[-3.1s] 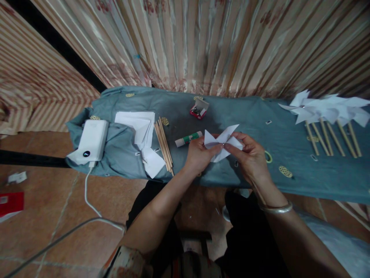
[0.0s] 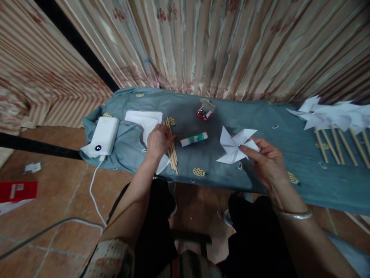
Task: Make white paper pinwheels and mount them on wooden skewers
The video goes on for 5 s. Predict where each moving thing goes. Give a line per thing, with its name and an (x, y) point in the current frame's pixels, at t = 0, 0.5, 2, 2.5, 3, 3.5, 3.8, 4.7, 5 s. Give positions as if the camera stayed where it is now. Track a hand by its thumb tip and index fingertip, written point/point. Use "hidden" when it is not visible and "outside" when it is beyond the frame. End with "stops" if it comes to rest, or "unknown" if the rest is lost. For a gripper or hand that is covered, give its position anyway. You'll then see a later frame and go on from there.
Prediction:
white paper pinwheel: (238, 145) (236, 146) (222, 182) (220, 181) (218, 178) stops
left hand: (173, 137)/(170, 132) (174, 136)/(171, 133) (219, 192)/(213, 194) (221, 192)/(218, 194) (219, 193)/(219, 199) stops
right hand: (238, 147)/(244, 139) (235, 148)/(241, 139) (233, 187)/(227, 186) (229, 181)/(223, 179) (228, 178)/(221, 174) stops

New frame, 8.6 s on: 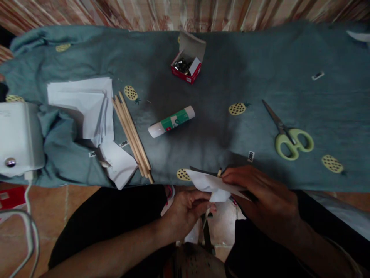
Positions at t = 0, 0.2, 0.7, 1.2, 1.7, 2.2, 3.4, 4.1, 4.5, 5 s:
white paper pinwheel: (216, 185) (216, 185) (216, 184) (215, 185) (216, 182) (216, 173) (219, 173) (217, 171) (217, 170) (217, 167)
wooden skewer: (210, 202) (210, 202) (210, 202) (210, 202) (210, 203) (213, 222) (211, 231) (210, 231) (211, 227) (217, 231)
left hand: (221, 205)/(222, 211) (220, 205)/(222, 212) (223, 205)/(223, 210) (220, 204)/(223, 210) (220, 203)/(222, 210) (227, 221)/(220, 219) (229, 225)/(218, 216) (231, 227)/(217, 217) (230, 223)/(218, 217) (236, 227)/(223, 219)
right hand: (235, 183)/(224, 183) (235, 183)/(224, 182) (235, 183)/(224, 182) (232, 183)/(225, 182) (230, 180)/(223, 179) (223, 172)/(217, 171) (220, 176)/(226, 170) (219, 177)/(224, 168) (216, 174)/(223, 166) (217, 171)/(222, 165)

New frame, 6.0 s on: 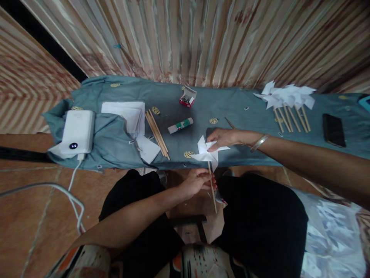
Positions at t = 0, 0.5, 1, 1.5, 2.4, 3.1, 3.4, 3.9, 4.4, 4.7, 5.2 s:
white paper pinwheel: (208, 152) (208, 152) (208, 152) (208, 152) (213, 130) (217, 94) (221, 90) (225, 99) (233, 110) stops
wooden skewer: (212, 185) (211, 184) (206, 183) (202, 182) (213, 164) (214, 125) (216, 123) (216, 130) (219, 137) stops
left hand: (220, 175)/(214, 178) (220, 174)/(213, 178) (216, 174)/(209, 179) (210, 175)/(206, 177) (222, 155)/(216, 158) (217, 120)/(217, 120) (216, 128)/(216, 124) (217, 134)/(217, 133) (217, 141)/(220, 141) stops
right hand: (209, 154)/(212, 151) (207, 154)/(213, 151) (208, 153)/(213, 150) (207, 154)/(214, 150) (234, 115)/(231, 122) (209, 135)/(210, 142) (211, 134)/(209, 139) (251, 112)/(246, 116) (267, 102)/(259, 104) (256, 106)/(250, 108) (241, 115)/(243, 111)

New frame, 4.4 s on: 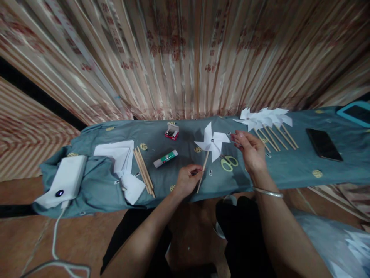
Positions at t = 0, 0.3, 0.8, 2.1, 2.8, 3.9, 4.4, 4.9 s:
white paper pinwheel: (212, 141) (213, 141) (213, 142) (213, 140) (211, 139) (205, 135) (206, 136) (204, 123)
wooden skewer: (204, 168) (204, 168) (205, 168) (206, 166) (205, 164) (201, 161) (201, 164) (212, 156)
left hand: (203, 172)/(206, 171) (203, 172)/(206, 172) (205, 173)/(207, 171) (205, 172)/(207, 170) (203, 171)/(206, 168) (201, 167)/(203, 165) (203, 169)/(202, 167) (218, 162)/(215, 160)
right hand: (238, 133)/(235, 133) (229, 137)/(228, 137) (219, 145)/(221, 141) (231, 142)/(230, 143) (223, 145)/(225, 145) (208, 150)/(212, 153) (209, 151)/(211, 156) (225, 137)/(214, 150)

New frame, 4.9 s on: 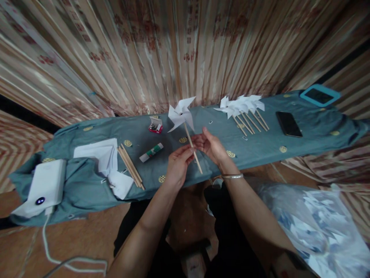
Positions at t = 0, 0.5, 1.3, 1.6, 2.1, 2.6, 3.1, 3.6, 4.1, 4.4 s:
white paper pinwheel: (182, 114) (203, 130) (201, 133) (198, 133) (194, 129) (191, 129) stops
wooden skewer: (192, 145) (198, 158) (192, 157) (189, 158) (188, 155) stops
left hand: (197, 150)/(195, 148) (202, 163)/(199, 162) (191, 164)/(192, 163) (189, 163)/(190, 163) (188, 161)/(189, 159) stops
right hand: (202, 126)/(195, 139) (223, 118)/(211, 127) (215, 129)/(218, 129) (211, 130)/(214, 130) (206, 132)/(209, 132) (202, 134)/(205, 135) (197, 137)/(201, 138) (193, 140)/(198, 142) (190, 142)/(194, 145) (189, 143)/(192, 146)

